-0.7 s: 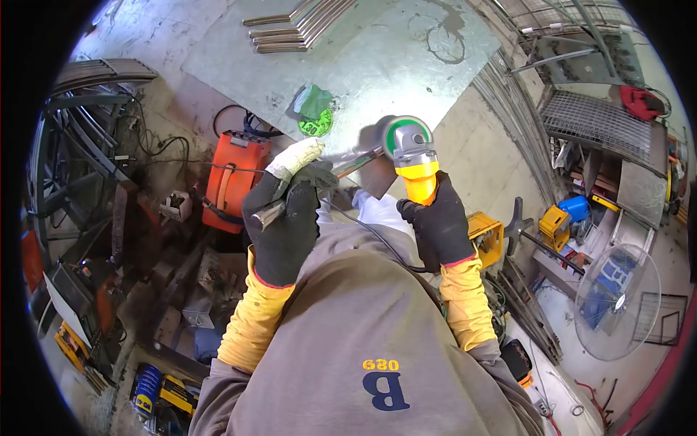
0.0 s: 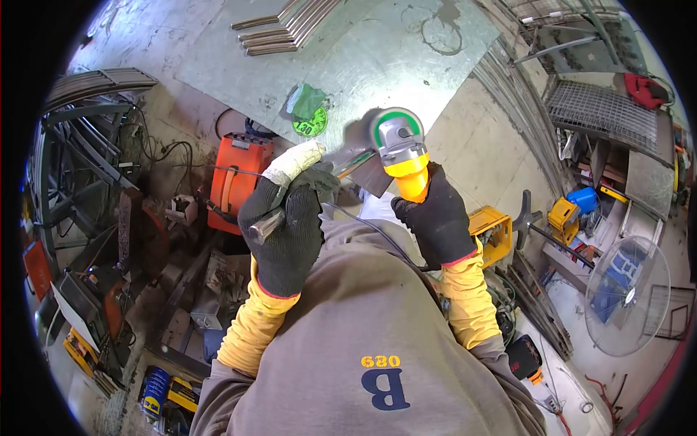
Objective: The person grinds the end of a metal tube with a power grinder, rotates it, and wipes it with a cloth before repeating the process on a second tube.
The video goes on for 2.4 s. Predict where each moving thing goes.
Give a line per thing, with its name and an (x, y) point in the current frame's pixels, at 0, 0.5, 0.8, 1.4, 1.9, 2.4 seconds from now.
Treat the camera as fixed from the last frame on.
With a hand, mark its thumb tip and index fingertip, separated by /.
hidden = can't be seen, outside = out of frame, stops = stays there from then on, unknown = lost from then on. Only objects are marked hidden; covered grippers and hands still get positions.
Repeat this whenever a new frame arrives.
shiny metal tube: (323, 183) (319, 184) (333, 206) (323, 196) (301, 180) (293, 159)
dark grey cloth: (317, 179) (310, 182) (321, 195) (329, 214) (288, 177) (264, 166)
left hand: (300, 181)/(313, 150) (293, 181)/(307, 152) (324, 222)/(348, 200) (313, 222)/(330, 196) (261, 173)/(276, 146) (234, 151)/(250, 133)

